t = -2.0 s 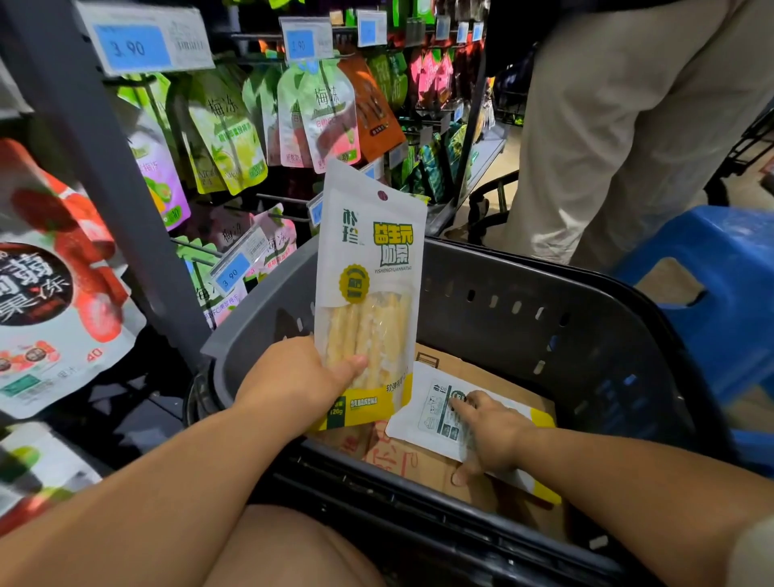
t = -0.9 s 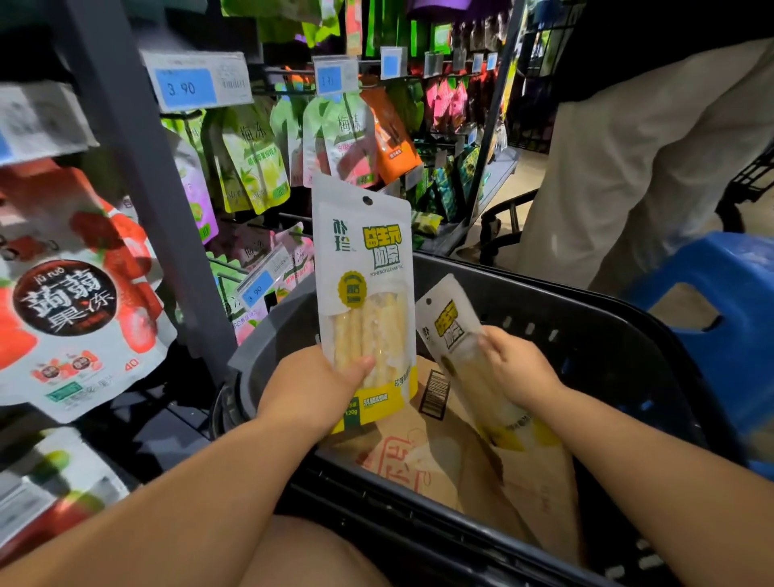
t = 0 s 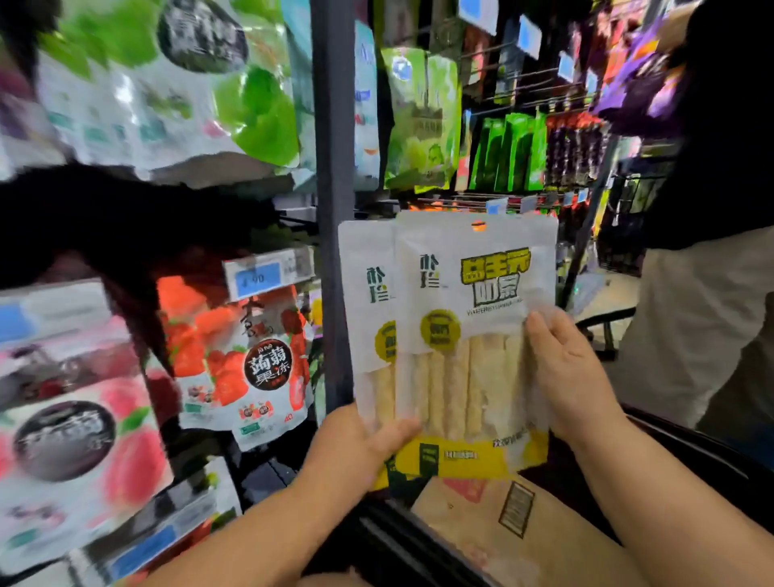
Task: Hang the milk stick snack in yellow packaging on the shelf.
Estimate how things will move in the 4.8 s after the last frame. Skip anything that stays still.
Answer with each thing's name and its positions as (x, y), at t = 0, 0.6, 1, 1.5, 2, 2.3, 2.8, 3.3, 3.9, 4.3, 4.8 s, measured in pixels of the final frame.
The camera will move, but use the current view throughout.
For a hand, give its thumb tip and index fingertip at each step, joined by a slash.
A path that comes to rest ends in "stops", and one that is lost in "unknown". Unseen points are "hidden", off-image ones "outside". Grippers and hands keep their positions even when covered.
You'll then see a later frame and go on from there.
white and yellow milk stick pouch: (375, 345) outside outside hidden hidden hidden hidden hidden hidden hidden hidden
white and yellow milk stick pouch: (474, 345) outside hidden hidden hidden hidden hidden hidden hidden hidden hidden
left hand: (416, 420)/(415, 414) outside unknown
right hand: (528, 309)/(498, 308) outside/(68, 321) outside unknown

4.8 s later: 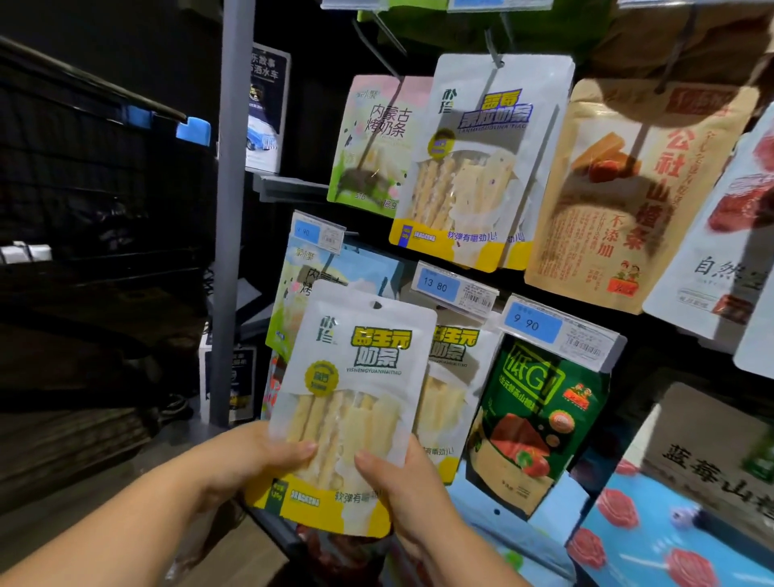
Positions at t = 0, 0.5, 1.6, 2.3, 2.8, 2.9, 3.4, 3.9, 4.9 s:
white and yellow milk stick pouch: (345, 409) (421, 396) (438, 393) (443, 377) (417, 367) stops
left hand: (322, 466)/(327, 444) (382, 425)/(376, 417) (401, 397)/(383, 384) (408, 375)/(385, 352) (433, 409)/(410, 381) (458, 427)/(442, 404) outside outside outside
right hand: (350, 460)/(361, 426) (408, 440)/(421, 415) (438, 423)/(446, 418) (443, 402)/(453, 418) (476, 425)/(480, 442) (503, 451)/(508, 473) outside outside outside

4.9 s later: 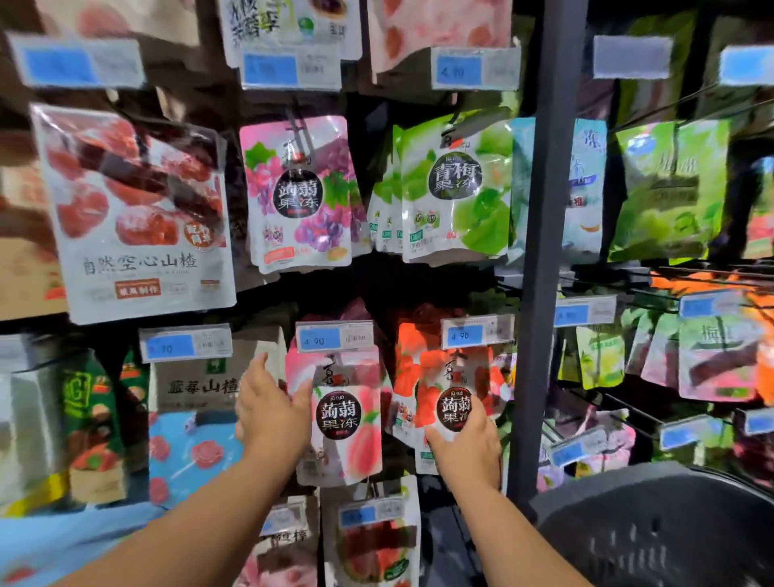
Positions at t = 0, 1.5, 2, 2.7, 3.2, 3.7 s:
left hand: (304, 380)/(258, 354) (273, 179)/(237, 173) (251, 141)/(235, 118) (91, 30)/(117, 80) outside outside
right hand: (429, 424)/(476, 396) (318, 185)/(352, 147) (302, 163)/(349, 146) (288, 88)/(306, 83) outside outside

